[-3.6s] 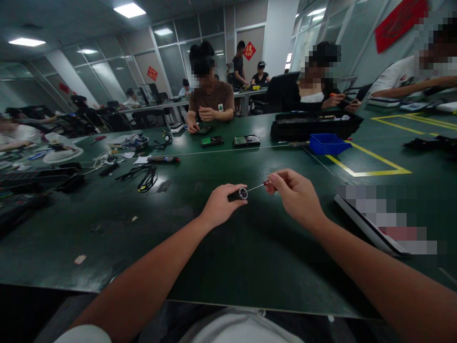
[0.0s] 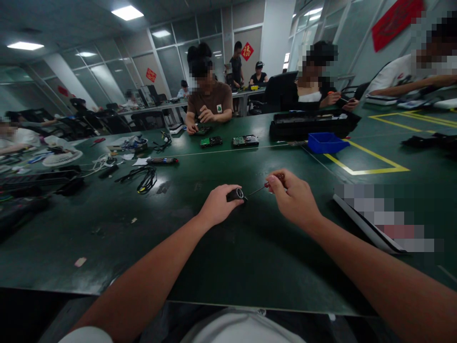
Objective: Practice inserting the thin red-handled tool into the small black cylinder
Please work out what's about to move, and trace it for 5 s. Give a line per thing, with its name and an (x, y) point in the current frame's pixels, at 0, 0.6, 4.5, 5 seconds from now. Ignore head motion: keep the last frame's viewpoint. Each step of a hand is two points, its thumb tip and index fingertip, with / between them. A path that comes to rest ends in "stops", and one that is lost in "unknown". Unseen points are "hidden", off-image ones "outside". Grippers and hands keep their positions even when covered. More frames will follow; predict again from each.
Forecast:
small black cylinder: (236, 194) (229, 187) (60, 214) (167, 183)
left hand: (241, 201)/(242, 188) (239, 187)/(235, 183) (76, 200)/(78, 196) (170, 185)/(177, 176)
right hand: (269, 176)/(266, 181) (268, 177)/(265, 181) (260, 182)/(259, 189) (260, 185)/(257, 186)

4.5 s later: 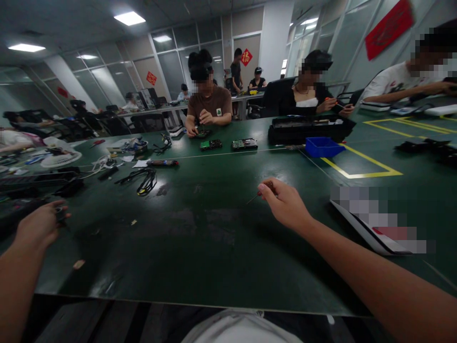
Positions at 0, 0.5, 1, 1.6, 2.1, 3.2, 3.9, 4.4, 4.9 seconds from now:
small black cylinder: (61, 215) (169, 185) (234, 193) (235, 196) stops
left hand: (77, 201)/(80, 197) (172, 187)/(179, 178) (239, 201)/(241, 190) (240, 203)/(243, 190) stops
right hand: (260, 185)/(259, 191) (260, 188)/(256, 189) (259, 187)/(262, 196) (265, 182)/(262, 183) (259, 184)/(268, 193) (264, 187)/(258, 188) (275, 170)/(271, 179) (269, 176)/(264, 182) (266, 181)/(260, 187)

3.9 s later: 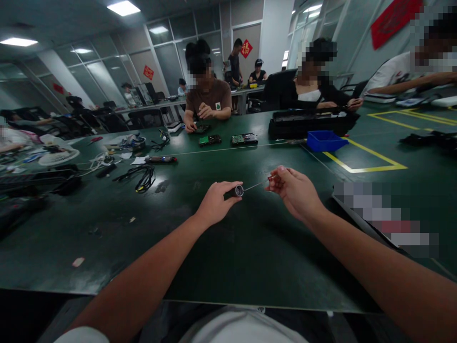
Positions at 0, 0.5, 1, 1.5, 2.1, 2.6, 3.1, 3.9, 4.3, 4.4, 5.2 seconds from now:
right hand: (275, 165)/(271, 175) (270, 171)/(264, 177) (266, 176)/(260, 182) (270, 171)/(265, 176) (268, 171)/(264, 177) (262, 181)/(260, 185) (265, 178)/(259, 186) (273, 168)/(268, 174) (268, 174)/(264, 178) stops

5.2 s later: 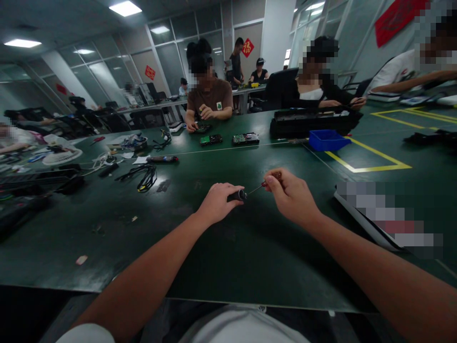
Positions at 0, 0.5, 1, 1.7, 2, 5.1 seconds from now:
small black cylinder: (238, 195) (232, 185) (236, 202) (223, 190) (191, 177) hidden
left hand: (242, 202)/(245, 189) (235, 191)/(237, 178) (246, 207)/(247, 203) (234, 192)/(235, 193) (194, 170)/(198, 167) unknown
right hand: (267, 176)/(264, 179) (272, 173)/(268, 176) (272, 173)/(268, 177) (271, 173)/(267, 178) (270, 174)/(266, 178) (269, 166)/(266, 174)

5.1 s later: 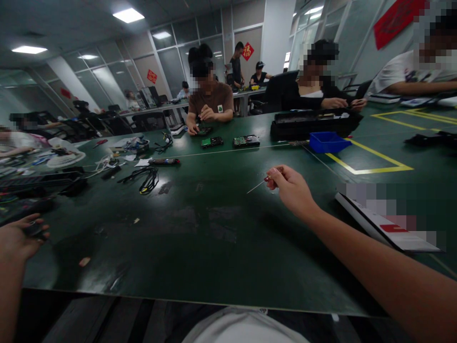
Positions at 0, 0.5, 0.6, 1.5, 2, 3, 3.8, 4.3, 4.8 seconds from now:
small black cylinder: hidden (32, 227) (35, 229) (148, 178) (231, 194) (234, 195) stops
thin red-handled screwdriver: (266, 180) (268, 176) (268, 175) (265, 186) (267, 192) (261, 187) (262, 186) (260, 190) (261, 192)
right hand: (270, 169)/(266, 176) (275, 162)/(271, 171) (277, 161)/(273, 170) (269, 174)/(267, 183) (266, 178)/(268, 190) (268, 179)/(263, 181) (269, 178)/(266, 180) (261, 185)/(269, 195) (267, 183)/(260, 193)

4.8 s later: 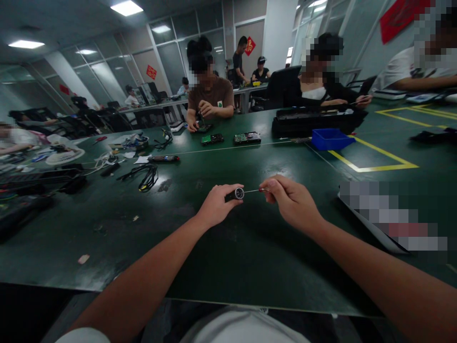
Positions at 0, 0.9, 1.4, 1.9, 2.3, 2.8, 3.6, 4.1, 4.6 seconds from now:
right hand: (268, 181)/(261, 191) (273, 173)/(269, 178) (270, 174)/(267, 179) (265, 185)/(261, 187) (267, 182)/(261, 183) (268, 180)/(262, 188) (276, 170)/(272, 176) (269, 176)/(265, 180) (269, 178)/(265, 185)

